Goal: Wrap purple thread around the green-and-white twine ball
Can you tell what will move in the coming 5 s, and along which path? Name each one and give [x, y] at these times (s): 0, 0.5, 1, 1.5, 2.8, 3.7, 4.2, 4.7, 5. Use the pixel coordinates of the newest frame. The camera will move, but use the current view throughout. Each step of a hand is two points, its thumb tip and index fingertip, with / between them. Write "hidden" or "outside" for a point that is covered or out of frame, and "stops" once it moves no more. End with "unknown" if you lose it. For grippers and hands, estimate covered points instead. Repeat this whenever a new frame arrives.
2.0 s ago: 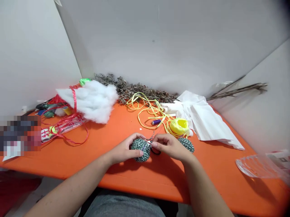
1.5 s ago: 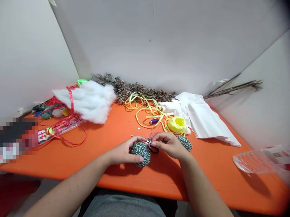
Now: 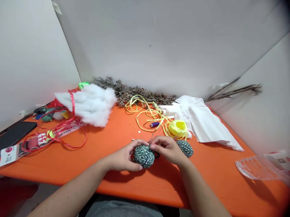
green-and-white twine ball: [144, 156] [143, 156] [142, 157] [143, 157] [143, 159] [141, 160] stops
left hand: [143, 170]/[148, 147] [145, 169]/[146, 148] [145, 165]/[146, 148] [145, 168]/[146, 149] [145, 169]/[148, 149] [143, 168]/[147, 148] [139, 174]/[148, 155] [148, 168]/[149, 155] [146, 169]/[149, 152]
right hand: [150, 146]/[151, 149] [147, 147]/[148, 149] [146, 150]/[147, 152] [146, 149]/[148, 152] [147, 148]/[149, 150] [145, 151]/[146, 154] [143, 155]/[146, 156] stops

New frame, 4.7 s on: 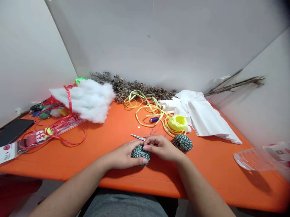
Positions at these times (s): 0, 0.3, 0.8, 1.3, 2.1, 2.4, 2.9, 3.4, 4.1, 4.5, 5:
green-and-white twine ball: [140, 156] [140, 156] [138, 157] [137, 159] [138, 158] [136, 160] [130, 167] [130, 164] [125, 161] [122, 161] [120, 160]
purple thread: hidden hidden hidden hidden hidden hidden hidden hidden hidden [133, 155] [137, 149]
left hand: [148, 162]/[149, 149] [146, 163]/[148, 147] [140, 168]/[147, 147] [136, 167]/[142, 151] [144, 163]/[140, 145] [139, 167]/[138, 152] [128, 174]/[137, 154] [125, 173]/[136, 154] [126, 169]/[132, 155] [120, 169]/[126, 157] [117, 167]/[124, 155]
right hand: [143, 149]/[145, 150] [143, 148]/[145, 150] [142, 147]/[145, 149] [140, 149]/[144, 151] [140, 148]/[143, 150] [140, 151]/[142, 153] [137, 161]/[141, 161] [137, 156]/[140, 157] [134, 156]/[137, 158] [135, 154]/[137, 155] [148, 138]/[149, 142]

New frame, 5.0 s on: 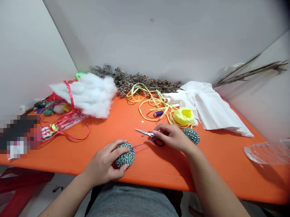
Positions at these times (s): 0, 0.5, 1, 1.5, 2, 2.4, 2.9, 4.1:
purple thread: [142, 144] [145, 143] [141, 146] [135, 150] [138, 145] [136, 146] [141, 142] [144, 142]
purple thread spool: [159, 113] [169, 122] [171, 128] stops
left hand: [122, 161]/[129, 150] [122, 161]/[129, 151] [123, 161]/[129, 150] [131, 154]/[131, 151] [133, 147]/[136, 149] [132, 147]/[135, 150] [134, 147]/[136, 150] [133, 143]/[134, 148]
right hand: [153, 132]/[154, 136] [206, 95]/[207, 101] [136, 152]/[131, 146] [138, 150]/[137, 152] [144, 142]/[140, 142] [137, 149]/[134, 147] [151, 135]/[150, 137] [210, 120]/[226, 110]

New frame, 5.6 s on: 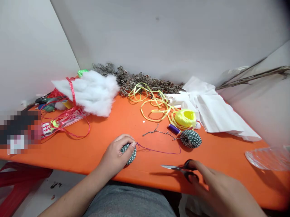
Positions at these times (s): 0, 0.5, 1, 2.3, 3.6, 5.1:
black-handled scissors: hidden [152, 176] [149, 168] [149, 168] [150, 167] [150, 162]
left hand: [134, 143]/[135, 148] [135, 144]/[136, 148] [136, 146]/[137, 149] [136, 148]/[139, 151] [137, 149]/[139, 152] [137, 151]/[140, 154]

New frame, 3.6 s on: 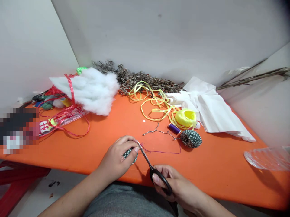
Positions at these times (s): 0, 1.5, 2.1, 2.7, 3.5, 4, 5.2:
purple thread: [157, 151] [157, 152] [157, 152] [146, 151] [146, 151] [146, 151] [149, 149]
black-handled scissors: [152, 168] [153, 162] [153, 163] [162, 130] [164, 139] [152, 136] [149, 133]
left hand: [137, 149]/[139, 152] [138, 151]/[141, 154] [138, 151]/[141, 154] [137, 150]/[139, 153] [135, 145]/[137, 148] [134, 144]/[136, 148] [143, 152]/[145, 160]
right hand: [152, 176]/[158, 182] [146, 177]/[162, 177] [148, 177]/[162, 177] [166, 139]/[167, 133] [172, 148]/[172, 141] [160, 140]/[160, 136] [163, 147]/[160, 151]

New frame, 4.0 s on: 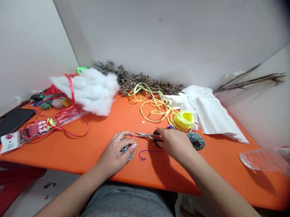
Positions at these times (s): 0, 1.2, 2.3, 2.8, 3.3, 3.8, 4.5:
green-and-white twine ball: [126, 151] [131, 158] [94, 132] [115, 142] [118, 146] [89, 134] [72, 131]
purple thread: [145, 151] [148, 150] [129, 126] [138, 136] [136, 142] [116, 130] [108, 131]
left hand: [133, 145]/[136, 148] [143, 153]/[144, 161] [100, 115]/[100, 119] [130, 132]/[128, 136] [132, 137]/[131, 141] [101, 123]/[98, 126] [82, 116]/[81, 118]
right hand: [159, 141]/[159, 137] [162, 148]/[159, 152] [172, 138]/[171, 142] [168, 139]/[167, 141] [171, 139]/[169, 136] [171, 138]/[170, 137] [175, 135]/[171, 134]

